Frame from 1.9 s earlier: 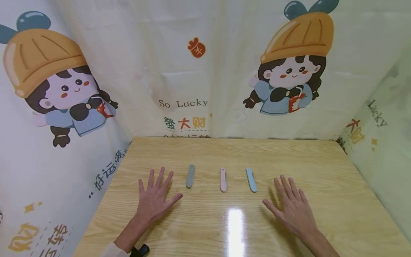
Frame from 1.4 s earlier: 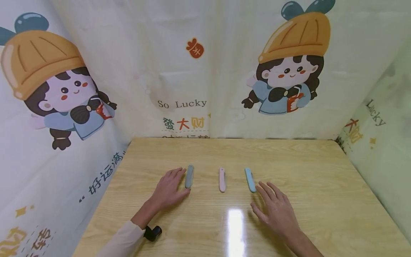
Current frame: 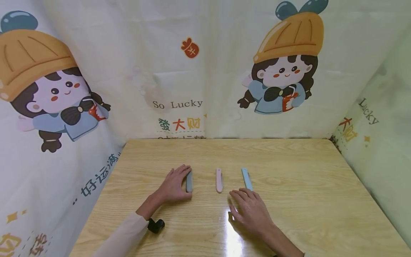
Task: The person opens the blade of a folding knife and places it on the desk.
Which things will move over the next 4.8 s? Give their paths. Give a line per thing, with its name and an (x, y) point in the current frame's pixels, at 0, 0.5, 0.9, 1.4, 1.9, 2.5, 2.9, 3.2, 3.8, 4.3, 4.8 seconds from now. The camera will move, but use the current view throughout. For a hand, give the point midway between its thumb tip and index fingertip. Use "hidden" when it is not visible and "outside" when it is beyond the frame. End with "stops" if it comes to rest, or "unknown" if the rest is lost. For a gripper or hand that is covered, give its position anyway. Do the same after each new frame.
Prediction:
gray-green folding knife: (189, 181) (200, 194) (209, 199) (213, 203) (215, 206) (215, 216) (217, 217) (217, 215) (217, 209) (218, 203) (222, 208)
left hand: (191, 182) (202, 194) (211, 201) (216, 205) (217, 207) (219, 206) (217, 206) (217, 204) (210, 196) (206, 192) (216, 210)
right hand: (230, 202) (223, 206) (219, 206) (217, 207) (218, 209) (219, 213) (220, 213) (221, 210) (227, 202) (233, 197) (233, 198)

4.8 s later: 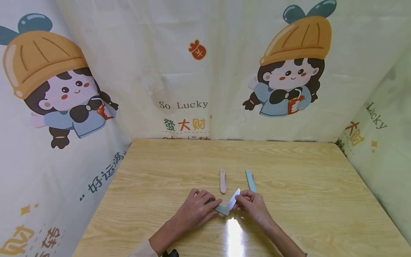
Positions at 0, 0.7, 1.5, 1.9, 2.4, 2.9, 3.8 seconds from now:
gray-green folding knife: (225, 209) (225, 200) (215, 194) (208, 183) (200, 179) (199, 176) (200, 173)
left hand: (219, 211) (216, 207) (210, 201) (206, 193) (201, 186) (199, 183) (226, 181)

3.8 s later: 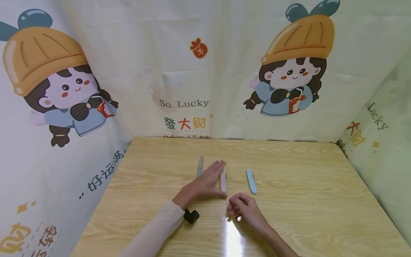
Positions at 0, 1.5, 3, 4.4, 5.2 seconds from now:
pink folding knife: (223, 181) (228, 194) (228, 209) (231, 218) (232, 214)
left hand: (226, 181) (230, 195) (231, 201) (225, 212) (223, 211)

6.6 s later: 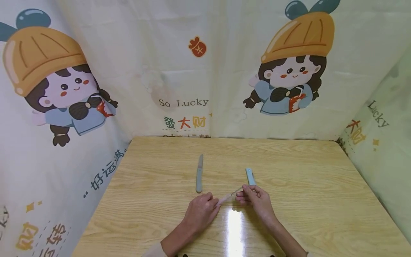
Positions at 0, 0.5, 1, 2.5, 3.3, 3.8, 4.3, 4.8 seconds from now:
pink folding knife: (228, 197) (223, 175) stops
light blue folding knife: (250, 178) (250, 178) (250, 178) (251, 181) (243, 201) (236, 199) (234, 210) (233, 213)
left hand: (219, 206) (224, 186) (221, 182) (234, 207) (243, 208) (237, 203) (235, 201) (233, 205)
right hand: (243, 190) (241, 197) (239, 199) (251, 182) (241, 200) (240, 201) (237, 208) (235, 211)

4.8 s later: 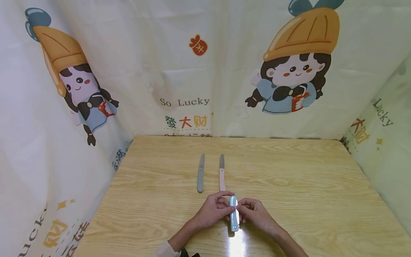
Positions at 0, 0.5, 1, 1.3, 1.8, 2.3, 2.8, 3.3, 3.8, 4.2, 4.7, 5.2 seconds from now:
light blue folding knife: (234, 214) (233, 214) (233, 214) (233, 215) (234, 214) (238, 219) (242, 217) (238, 205) (237, 199) (235, 194) (240, 189) (244, 179)
left hand: (235, 205) (233, 206) (231, 203) (233, 203) (230, 200) (233, 214) (232, 218) (224, 211) (224, 210) (227, 209) (233, 211) (226, 213)
right hand: (237, 212) (236, 212) (239, 208) (237, 208) (240, 204) (241, 205) (243, 201) (251, 196) (252, 194) (242, 192) (242, 185) (244, 175)

